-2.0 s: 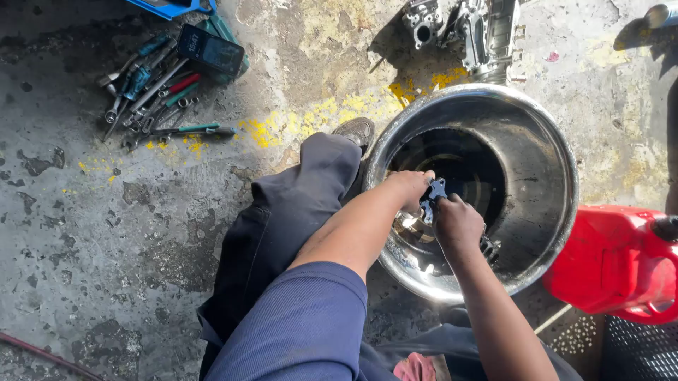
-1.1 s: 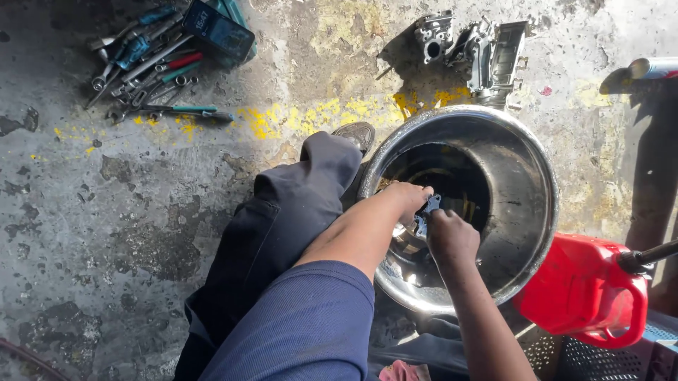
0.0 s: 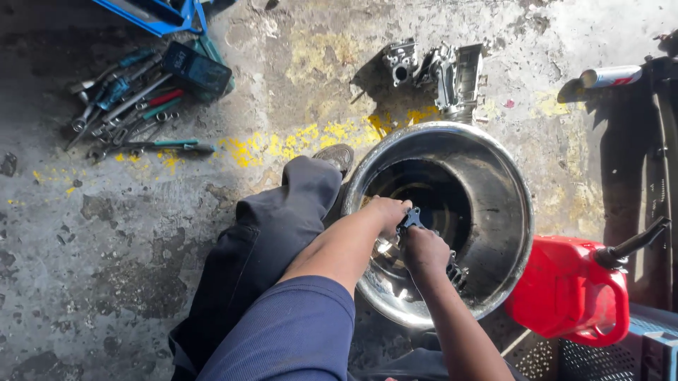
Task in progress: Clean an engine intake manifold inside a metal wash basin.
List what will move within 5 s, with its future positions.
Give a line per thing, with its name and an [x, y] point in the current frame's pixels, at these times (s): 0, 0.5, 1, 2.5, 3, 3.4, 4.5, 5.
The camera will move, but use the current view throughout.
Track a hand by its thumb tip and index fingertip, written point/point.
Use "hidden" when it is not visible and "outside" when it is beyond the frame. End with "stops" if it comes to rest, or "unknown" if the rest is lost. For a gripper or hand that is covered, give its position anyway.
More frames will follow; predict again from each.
metal engine intake manifold: [424, 243] [423, 244] [414, 243] [437, 262] [435, 265] [437, 260] [423, 248] [424, 249]
left hand: [392, 239]/[404, 209] [394, 244]/[405, 211] [395, 241]/[405, 208] [379, 258]/[399, 235] [385, 256]/[395, 230] [385, 252]/[400, 221] [377, 252]/[389, 223] [382, 252]/[393, 219]
right hand: [411, 238]/[411, 240] [413, 241]/[414, 243] [413, 233]/[420, 242] [404, 255]/[403, 259] [407, 253]/[406, 255] [407, 243]/[409, 244] [415, 266]/[413, 271] [414, 257]/[420, 263]

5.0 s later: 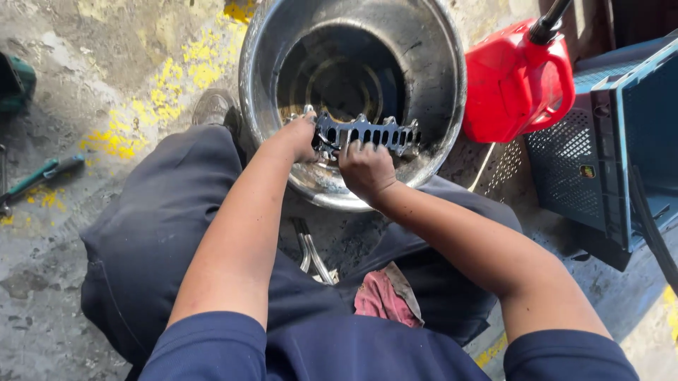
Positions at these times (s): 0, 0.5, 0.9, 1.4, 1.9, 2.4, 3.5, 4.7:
metal engine intake manifold: [358, 133] [361, 129] [366, 133] [369, 139] [374, 127] [381, 127] [368, 125] [364, 120]
thin metal scraping tool: [331, 145] hidden hidden hidden hidden [365, 148] [346, 138] hidden
left hand: [318, 162]/[311, 120] [317, 155]/[315, 117] [322, 160]/[317, 125] [305, 158]/[312, 127] [326, 150]/[311, 105] [334, 149]/[320, 115] [315, 155]/[314, 131] [301, 95]/[294, 102]
right hand: [345, 151]/[355, 154] [333, 143]/[345, 145] [338, 150]/[339, 155] [310, 135]/[313, 131] [343, 168]/[341, 169] [361, 146]/[366, 155] [361, 145]/[357, 158] [324, 103]/[312, 112]

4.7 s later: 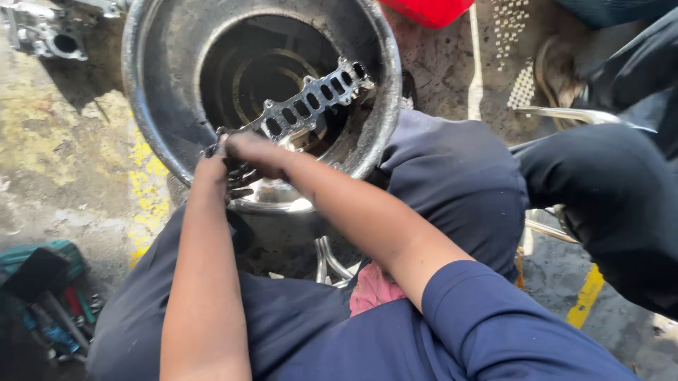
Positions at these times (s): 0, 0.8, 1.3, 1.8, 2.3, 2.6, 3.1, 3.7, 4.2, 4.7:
metal engine intake manifold: [299, 110] [310, 119] [296, 96] [293, 101] [296, 101] [297, 105] [295, 108] [292, 114] [294, 104] [302, 104]
thin metal scraping tool: hidden hidden [213, 135] [208, 153] [210, 164] [211, 152] [211, 162] [227, 176] [216, 148] [201, 151]
left hand: [223, 136]/[228, 143] [249, 175]/[241, 161] [214, 152]/[212, 159] [201, 144]/[209, 164] [209, 158]/[222, 186] [217, 152]/[219, 166] [217, 175]/[222, 187] [231, 176]/[236, 185] [211, 141]/[220, 151] [201, 155]/[210, 160]
right hand: [221, 145]/[223, 158] [269, 132]/[256, 122] [266, 116]/[250, 91] [262, 128]/[243, 99] [263, 129]/[244, 108] [261, 126]/[244, 107] [266, 130]/[245, 107] [265, 148]/[238, 128] [264, 142]/[244, 104] [268, 130]/[247, 92]

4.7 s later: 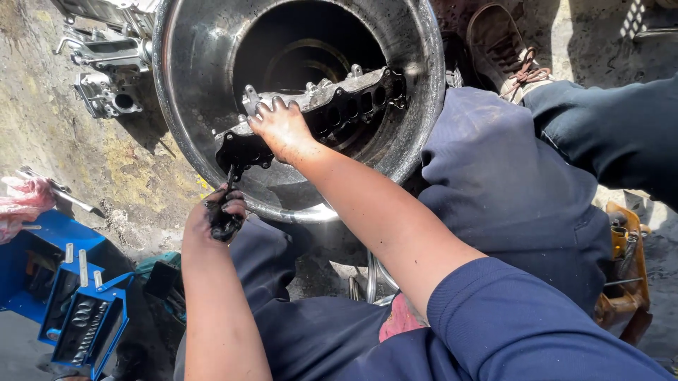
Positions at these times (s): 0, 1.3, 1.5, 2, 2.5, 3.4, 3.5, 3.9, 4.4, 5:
metal engine intake manifold: [312, 113] [315, 111] [314, 112] [313, 113] [308, 122] [312, 119] [313, 118] [307, 119] stops
thin metal scraping tool: [230, 182] [228, 173] [227, 174] [225, 175] [227, 174] [231, 174] [225, 167] [209, 169] hidden hidden
left hand: [231, 186]/[239, 189] [228, 188]/[225, 189] [233, 167]/[228, 177] [239, 196]/[223, 189] [230, 180]/[230, 188] [227, 169]/[234, 172] [225, 176]/[238, 183] [213, 176]/[209, 190] [204, 173]/[206, 174] [199, 179]/[207, 181]
right hand: [283, 151]/[254, 118] [283, 148]/[255, 120] [280, 148]/[254, 122] [282, 149]/[256, 122] [267, 147]/[246, 129] [279, 152]/[254, 123] [276, 144]/[254, 116] [278, 152]/[253, 114] stops

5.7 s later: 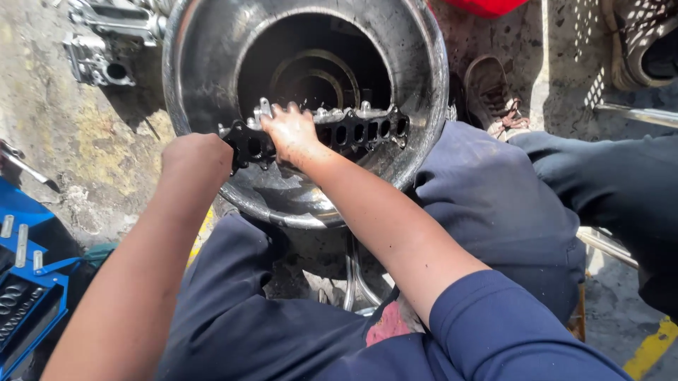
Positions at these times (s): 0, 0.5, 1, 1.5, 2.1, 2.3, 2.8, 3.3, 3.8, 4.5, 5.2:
left hand: [213, 164]/[218, 168] [217, 162]/[220, 167] [222, 169]/[223, 166] [210, 180]/[214, 185] [257, 186]/[254, 188] [251, 180]/[248, 184] [246, 174]/[247, 179] [232, 163]/[234, 165] [246, 169]/[245, 173] [241, 168]/[239, 170] [243, 174]/[239, 178]

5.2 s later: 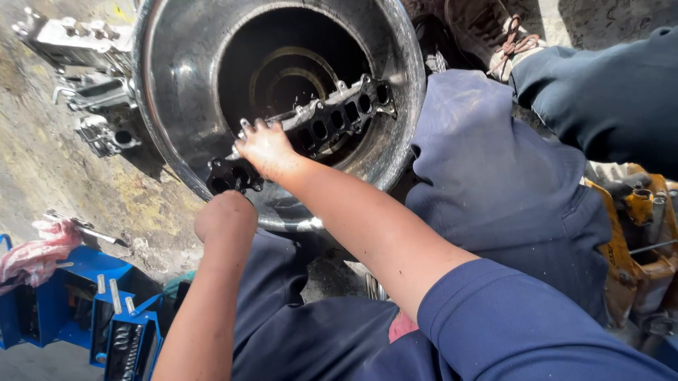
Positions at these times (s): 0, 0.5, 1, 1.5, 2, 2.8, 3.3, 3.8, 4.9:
left hand: [235, 204]/[236, 206] [258, 188]/[253, 188] [244, 196]/[245, 200] [231, 190]/[234, 195] [241, 187]/[241, 192] [251, 189]/[264, 202] [254, 194]/[263, 203] [246, 184]/[248, 189] [246, 199]/[249, 199]
right hand: [266, 171]/[243, 144] [270, 167]/[248, 141] [275, 168]/[246, 138] [272, 164]/[246, 138] [270, 163]/[246, 138] [279, 166]/[254, 144] [280, 175]/[251, 144] [274, 179]/[248, 146] [278, 175]/[251, 150]

